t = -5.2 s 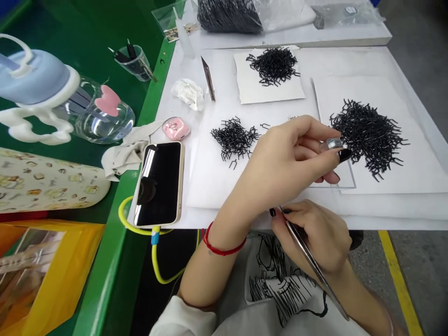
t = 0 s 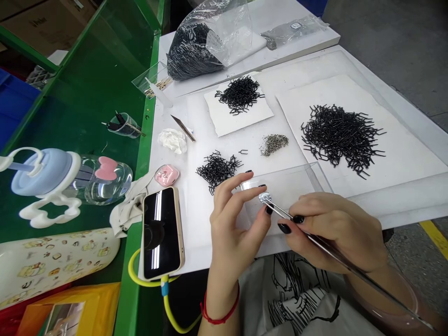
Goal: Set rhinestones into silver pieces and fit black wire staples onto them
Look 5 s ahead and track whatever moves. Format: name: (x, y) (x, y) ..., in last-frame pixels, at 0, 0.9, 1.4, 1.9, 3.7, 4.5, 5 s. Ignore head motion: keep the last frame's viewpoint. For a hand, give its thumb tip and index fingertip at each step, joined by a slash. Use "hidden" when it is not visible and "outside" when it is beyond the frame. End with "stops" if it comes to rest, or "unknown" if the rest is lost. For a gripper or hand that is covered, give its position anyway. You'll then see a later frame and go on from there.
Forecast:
small silver square piece: (265, 198) (265, 198) (265, 198) (265, 198) (256, 199) stops
long steel tweezers: (343, 261) (342, 263) (342, 263) hidden (338, 111) (311, 120) (304, 125)

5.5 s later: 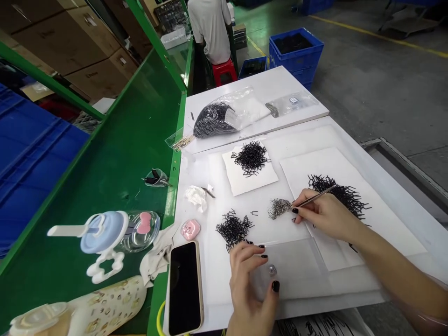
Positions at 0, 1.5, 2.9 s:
small silver square piece: (272, 271) (275, 272) (265, 285)
long steel tweezers: (312, 199) (327, 252) (320, 248)
left hand: (270, 277)/(266, 263) (284, 273)/(276, 270) (236, 292)/(231, 283)
right hand: (289, 207)/(291, 210) (292, 272)/(292, 282) (287, 259)/(283, 262)

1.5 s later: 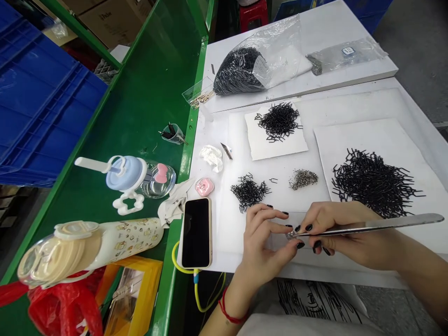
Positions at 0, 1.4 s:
small silver square piece: (291, 235) (286, 243)
long steel tweezers: (365, 226) (377, 215)
left hand: (299, 238)/(291, 234) (246, 245)/(243, 236)
right hand: (312, 239)/(311, 247) (322, 222)/(312, 226)

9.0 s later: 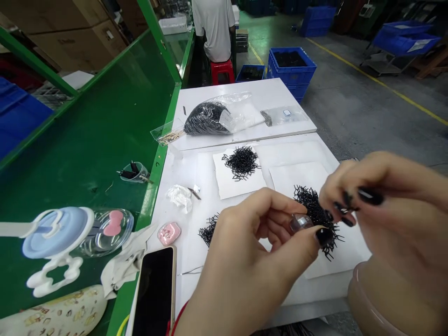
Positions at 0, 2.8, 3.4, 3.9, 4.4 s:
small silver square piece: (301, 222) hidden (266, 278) (264, 274) (265, 273)
long steel tweezers: (193, 272) (149, 297) (283, 228) (295, 213) (298, 208)
left hand: (316, 233)/(312, 224) (276, 288)/(268, 255) (273, 280)/(268, 276) (269, 275)/(267, 271) (271, 274)/(268, 270)
right hand: (344, 194)/(349, 211) (186, 268)/(187, 278) (279, 234)/(281, 234) (283, 220)/(282, 223) (284, 215)/(281, 216)

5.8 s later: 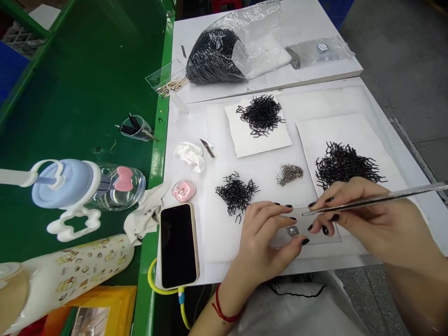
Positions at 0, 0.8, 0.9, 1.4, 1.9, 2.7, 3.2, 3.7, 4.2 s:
long steel tweezers: (374, 200) (366, 217) (366, 216) (367, 215) (368, 216) (371, 215) (368, 211) (369, 209) (363, 167)
left hand: (304, 236)/(297, 226) (302, 236)/(296, 228) (301, 236)/(296, 228) (293, 236)/(298, 229) (294, 235)/(298, 229) stops
right hand: (329, 208)/(333, 213) (321, 226)/(319, 231) (321, 226)/(320, 231) (322, 228)/(320, 233) (322, 230)/(321, 232) (323, 229)/(321, 229) (321, 229)/(319, 229) (327, 228)/(327, 228) (320, 174)/(322, 173)

